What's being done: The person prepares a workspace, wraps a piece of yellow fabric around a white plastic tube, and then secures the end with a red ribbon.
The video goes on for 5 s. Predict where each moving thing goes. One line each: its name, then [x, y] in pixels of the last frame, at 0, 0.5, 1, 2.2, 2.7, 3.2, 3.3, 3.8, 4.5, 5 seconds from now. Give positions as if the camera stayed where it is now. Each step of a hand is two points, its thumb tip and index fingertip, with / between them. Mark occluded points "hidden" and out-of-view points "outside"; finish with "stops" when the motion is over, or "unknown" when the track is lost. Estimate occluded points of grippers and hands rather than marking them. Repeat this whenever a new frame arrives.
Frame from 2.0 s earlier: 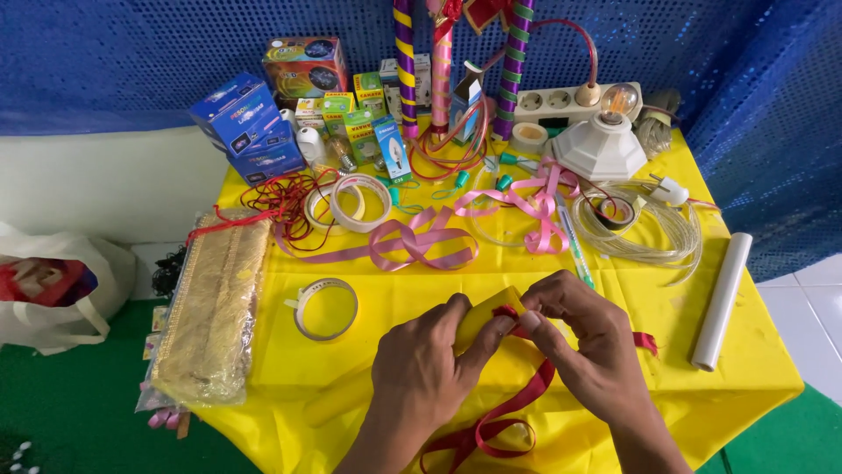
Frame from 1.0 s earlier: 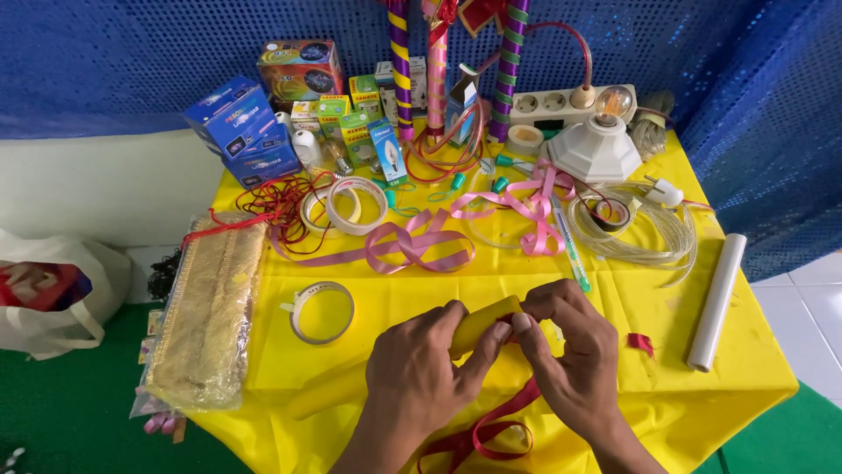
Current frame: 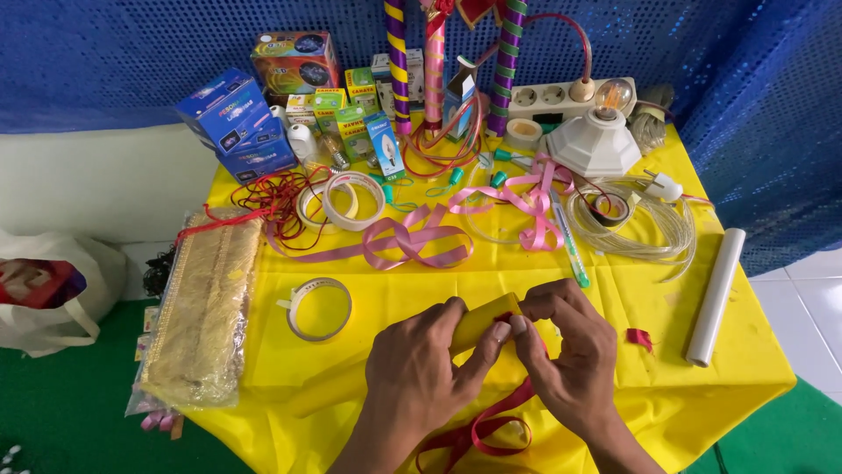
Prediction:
yellow fabric-covered tube: [405, 357] [403, 352] [404, 357] [348, 408] [331, 416] [332, 416] [330, 415] stops
left hand: [499, 331]/[456, 342] [504, 327]/[459, 334] [500, 329]/[454, 341] [433, 373]/[402, 377] [405, 359]/[378, 377] [406, 359]/[380, 375] [404, 358]/[379, 376] [403, 357]/[377, 382] stops
right hand: [513, 326]/[517, 323] [519, 326]/[521, 322] [513, 331]/[516, 329] [298, 277]/[327, 269] [302, 283]/[324, 280] [302, 277]/[323, 273] [303, 283]/[326, 274] [301, 292]/[325, 280] [299, 288]/[319, 284] [306, 289]/[321, 279]

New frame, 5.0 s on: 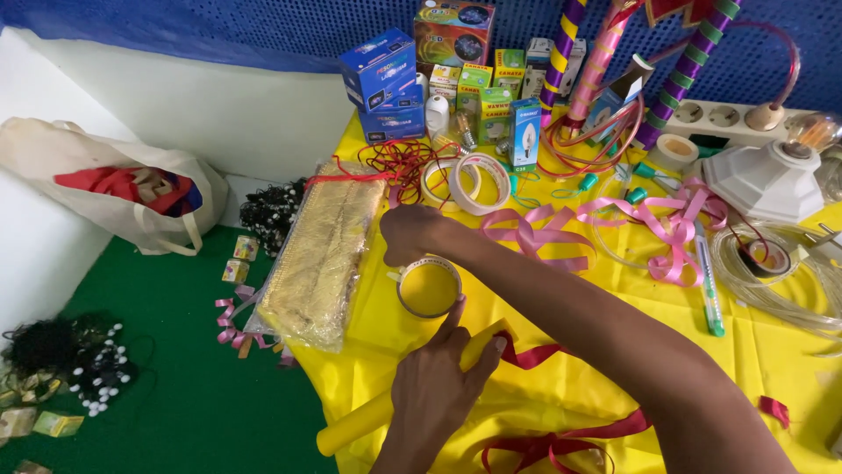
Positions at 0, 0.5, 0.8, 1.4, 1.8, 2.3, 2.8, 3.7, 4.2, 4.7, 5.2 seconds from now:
yellow fabric-covered tube: [414, 387] [412, 388] [412, 385] [437, 373] [448, 377] [447, 376] [454, 376] [477, 364] [479, 364] stops
long red satin ribbon: [596, 433] [602, 433] [600, 432] [577, 426] [592, 432] [589, 431] [592, 433] [604, 429] stops
small piece of white tape: hidden hidden [395, 257] [566, 339] [583, 340] [583, 336] [578, 340] [595, 340] [600, 342] [597, 330] [599, 334]
left hand: [501, 345]/[464, 363] [500, 344]/[460, 365] [499, 341]/[457, 363] [545, 343]/[494, 349] [562, 347]/[512, 339] [560, 352]/[516, 334] [574, 357]/[517, 352] [593, 352]/[545, 350] [592, 352]/[552, 339] [584, 344]/[547, 334] [596, 346]/[567, 316]
right hand: [401, 258]/[416, 251] [399, 263]/[422, 254] [400, 248]/[400, 250] [579, 350]/[570, 337] [593, 345]/[587, 338] [594, 344]/[592, 339] [587, 346]/[590, 338] [619, 354]/[603, 338] [604, 356]/[613, 356] [596, 333]/[604, 349] [605, 351]/[609, 344]

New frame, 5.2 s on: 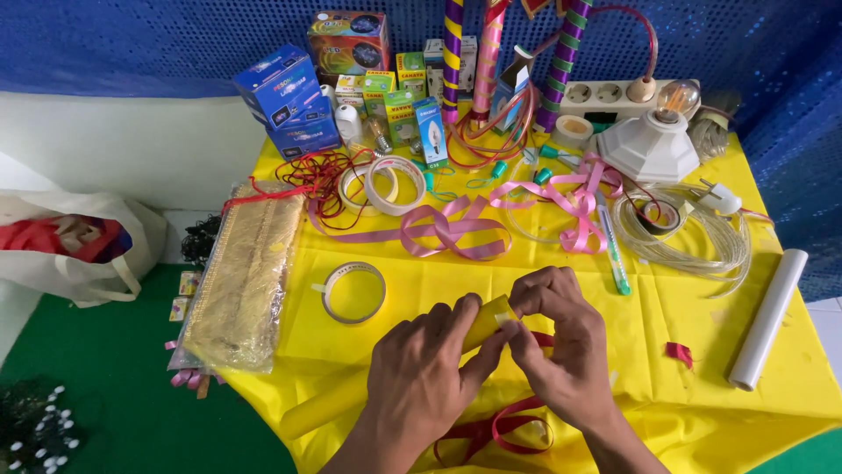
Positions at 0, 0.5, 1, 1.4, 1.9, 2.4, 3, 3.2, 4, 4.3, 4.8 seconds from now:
yellow fabric-covered tube: [400, 365] [404, 361] [410, 358] [413, 357] [414, 361] [412, 361] [412, 362] [410, 363] [415, 362] [433, 364] [420, 366]
left hand: [501, 330]/[472, 306] [496, 325]/[464, 318] [495, 324]/[464, 309] [500, 322]/[463, 321] [498, 323]/[466, 321] [501, 328]/[471, 312] [502, 332]/[472, 325] [497, 328]/[473, 307] [498, 332]/[476, 316] [501, 333]/[477, 329] [503, 339]/[475, 330]
right hand: [509, 334]/[511, 327] [501, 307]/[507, 326] [494, 316]/[503, 315] [511, 329]/[507, 316] [521, 336]/[509, 316] [508, 326]/[513, 319] [510, 328]/[514, 324] [501, 320]/[513, 327] [493, 311]/[512, 329] [521, 335]/[508, 325] [508, 331]/[521, 336]

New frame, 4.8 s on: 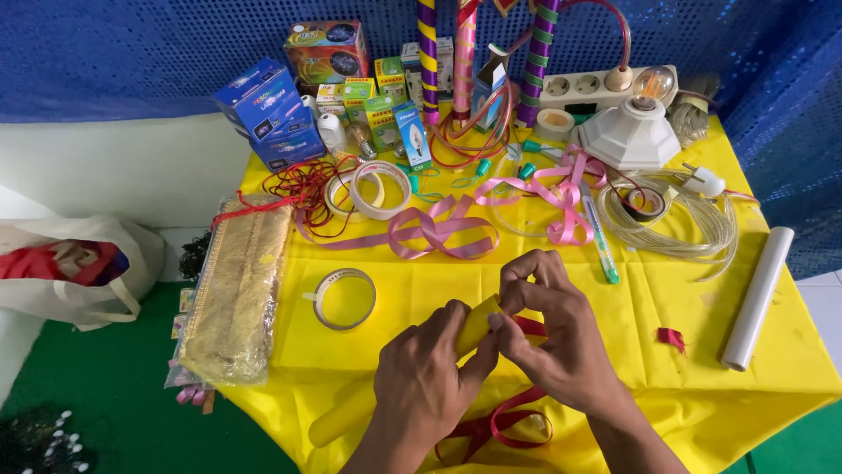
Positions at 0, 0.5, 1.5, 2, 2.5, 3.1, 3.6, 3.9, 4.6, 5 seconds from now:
yellow fabric-covered tube: [410, 369] [413, 367] [442, 348] [449, 339] [461, 338] [457, 344] [460, 348] [456, 350] [457, 351] [464, 388]
long red satin ribbon: [508, 407] [507, 408] [510, 412] [509, 412] [509, 411] [503, 416] [494, 416] [494, 418] [494, 412] [500, 399]
left hand: [493, 336]/[464, 329] [496, 336]/[470, 332] [480, 335]/[481, 337] [474, 331]/[477, 339] [459, 328]/[486, 353] [475, 339]/[480, 363] [467, 340]/[490, 359] [475, 346]/[495, 355] [442, 340]/[462, 368] [436, 365]/[466, 413]
right hand: [494, 328]/[508, 332] [501, 335]/[508, 333] [503, 322]/[495, 295] [485, 342]/[494, 306] [479, 348]/[485, 299] [479, 351]/[477, 301] [484, 359]/[475, 324] [478, 360]/[471, 328] [478, 368]/[493, 364] [473, 411]/[492, 364]

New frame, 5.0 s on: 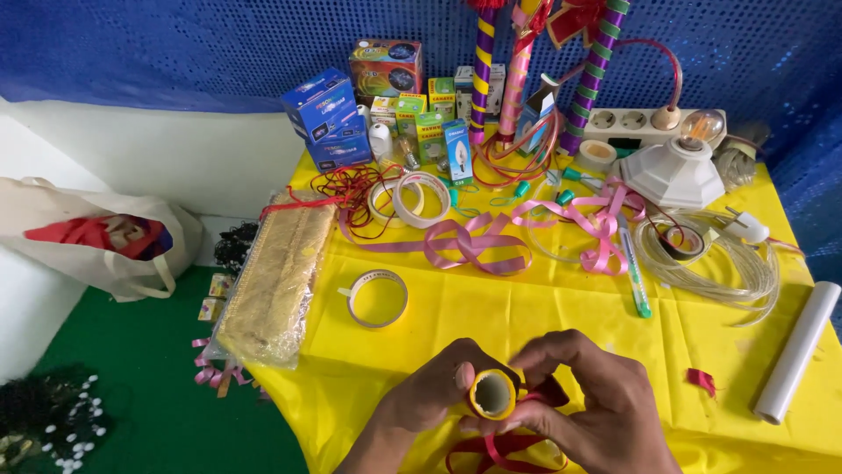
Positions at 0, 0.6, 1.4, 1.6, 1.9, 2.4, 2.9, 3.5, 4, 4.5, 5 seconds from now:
yellow fabric-covered tube: [491, 396] [487, 366] [468, 299] [468, 301] [479, 303] [487, 311] [499, 328] [485, 320] [467, 316] [471, 337] [478, 340]
long red satin ribbon: [526, 411] [527, 412] [504, 343] [514, 342] [537, 366] [549, 403] [550, 385] [537, 377] [531, 409] [526, 402] [531, 398]
left hand: [466, 370]/[490, 422] [483, 401]/[465, 317] [459, 310]/[459, 297] [450, 304]/[448, 292] [449, 307]/[448, 294] [447, 310]/[458, 307] [441, 314]/[455, 311] [448, 308]/[451, 301] [438, 309]/[480, 304] [437, 314]/[482, 297] [443, 315]/[491, 305]
right hand: [498, 420]/[521, 375] [481, 398]/[503, 358] [461, 319]/[473, 286] [474, 323]/[479, 300] [477, 333]/[488, 324] [498, 335]/[498, 322] [496, 309]/[501, 301] [482, 300]/[488, 288] [470, 310]/[487, 298] [479, 338]/[497, 335] [486, 337]/[504, 337]

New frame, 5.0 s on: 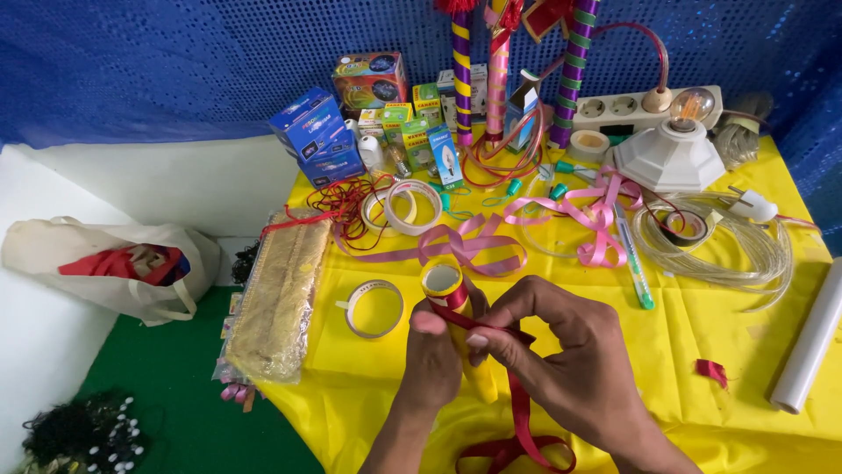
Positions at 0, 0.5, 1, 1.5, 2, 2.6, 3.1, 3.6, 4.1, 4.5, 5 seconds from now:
yellow fabric-covered tube: [470, 345] [465, 351] [461, 369] [463, 351] [461, 368] [465, 389] [459, 369] [457, 373] [458, 378] stops
long red satin ribbon: [520, 402] [523, 389] [522, 384] [519, 394] [527, 409] [533, 403] [534, 411] [525, 396] [531, 392] [532, 388] [543, 397]
left hand: [430, 323]/[484, 309] [407, 313]/[477, 335] [407, 320]/[473, 361] [444, 332]/[484, 299] [435, 337]/[480, 334] [419, 338]/[480, 376] [424, 325]/[472, 320] [417, 319]/[468, 336] [412, 314]/[472, 330] [413, 309]/[477, 322] [413, 312]/[469, 380]
right hand: [473, 342]/[490, 341] [485, 319]/[499, 320] [478, 322]/[475, 300] [473, 331]/[459, 301] [476, 350]/[493, 355] [478, 348]/[491, 338] [462, 339]/[462, 319] [476, 350]/[501, 350] [478, 341]/[501, 344] [485, 342]/[504, 341] [479, 340]/[462, 299]

